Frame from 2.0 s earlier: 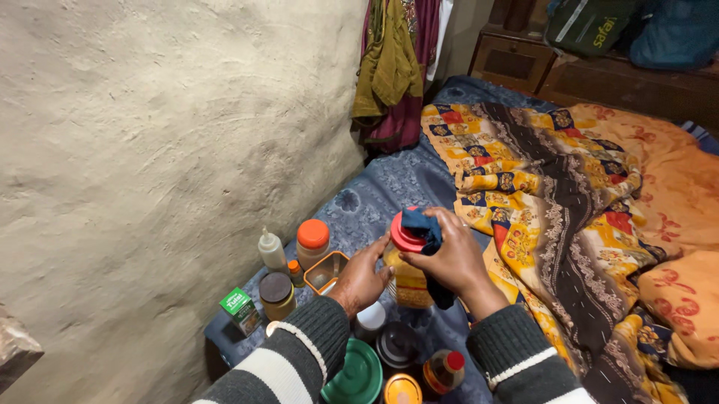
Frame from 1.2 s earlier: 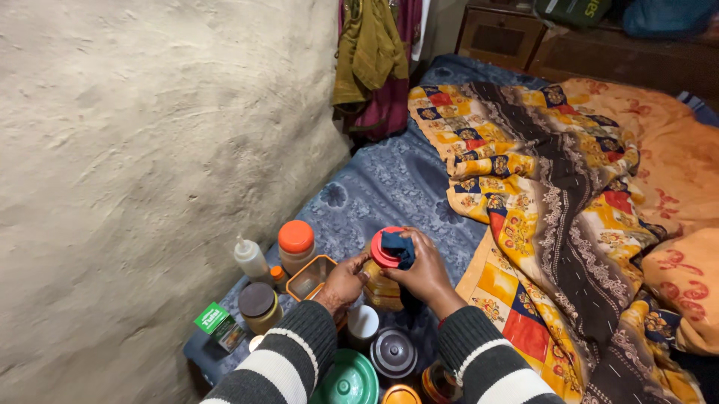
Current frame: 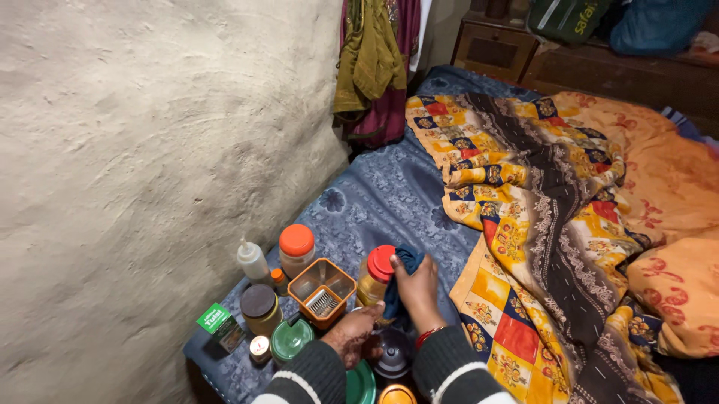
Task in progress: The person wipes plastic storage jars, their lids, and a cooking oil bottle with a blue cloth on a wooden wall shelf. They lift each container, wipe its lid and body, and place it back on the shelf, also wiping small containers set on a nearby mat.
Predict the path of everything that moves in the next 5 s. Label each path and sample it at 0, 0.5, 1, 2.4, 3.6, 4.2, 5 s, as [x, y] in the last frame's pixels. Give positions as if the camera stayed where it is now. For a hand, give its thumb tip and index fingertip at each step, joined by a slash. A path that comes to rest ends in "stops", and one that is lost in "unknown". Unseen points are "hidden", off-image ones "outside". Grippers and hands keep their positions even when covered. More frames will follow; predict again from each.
blue cloth: [402, 273] [341, 318] [321, 349] outside hidden hidden hidden
left hand: [386, 297]/[393, 308] [332, 306]/[340, 310] [289, 327]/[323, 333] outside unknown
right hand: [390, 253]/[420, 247] [347, 313]/[339, 319] [311, 344]/[325, 346] outside unknown

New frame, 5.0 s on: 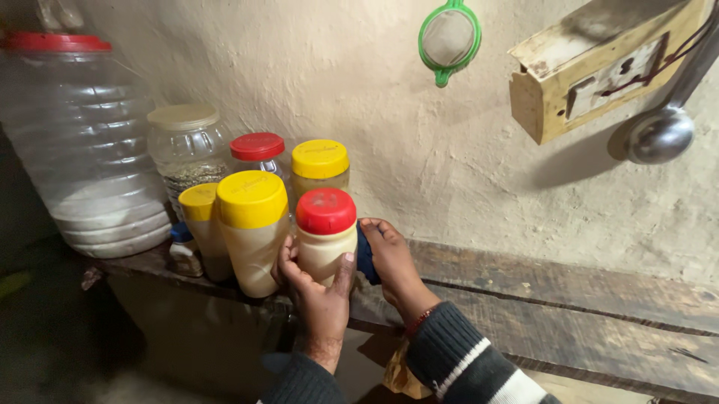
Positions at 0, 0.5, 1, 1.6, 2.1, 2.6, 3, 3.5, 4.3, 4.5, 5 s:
blue cloth: [366, 256] [490, 284] [620, 319] [671, 220] [652, 250] [663, 244] [638, 226] [634, 226] [654, 253] [632, 229] [627, 247]
cream plastic jar with red lid: [326, 239] [454, 261] [586, 288] [630, 301] [631, 301] [628, 298] [630, 300] [629, 300] stops
left hand: [354, 258]/[291, 237] [488, 277]/[420, 229] [620, 309]/[545, 246] [689, 316]/[571, 226] [686, 302]/[603, 236] [685, 303]/[603, 235] [686, 304]/[610, 236] [686, 301]/[604, 232] [685, 302]/[606, 234] [688, 302]/[604, 231] [684, 304]/[609, 235]
right hand: [367, 222]/[357, 225] [492, 243]/[479, 244] [630, 273]/[608, 276] [665, 216]/[657, 201] [651, 262]/[643, 249] [656, 256]/[649, 250] [626, 237]/[619, 226] [629, 236]/[620, 228] [656, 261]/[643, 250] [630, 238]/[617, 232] [623, 257]/[614, 247]

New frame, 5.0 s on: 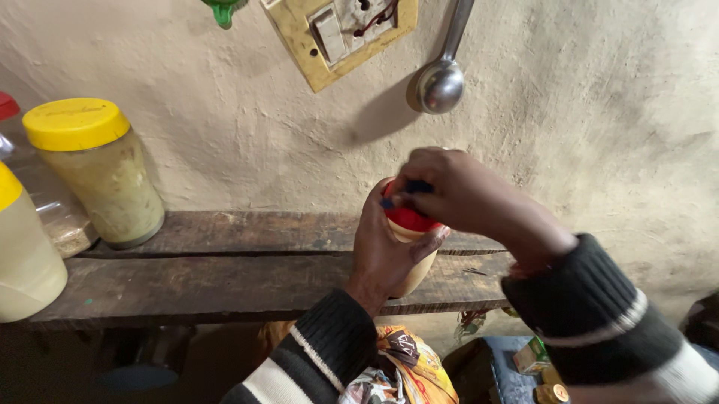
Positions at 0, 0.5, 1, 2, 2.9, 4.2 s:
blue cloth: [409, 191] [436, 193] [405, 166] [469, 203] [435, 219] [421, 204]
left hand: [447, 233]/[401, 182] [445, 234]/[398, 181] [446, 232]/[396, 180] [396, 169]/[389, 155] [436, 182]/[413, 176] [414, 192]/[418, 183]
right hand: [406, 200]/[401, 192] [435, 202]/[428, 194] [388, 169]/[392, 171] [492, 191]/[484, 169] [434, 214]/[431, 199] [432, 192]/[412, 186]

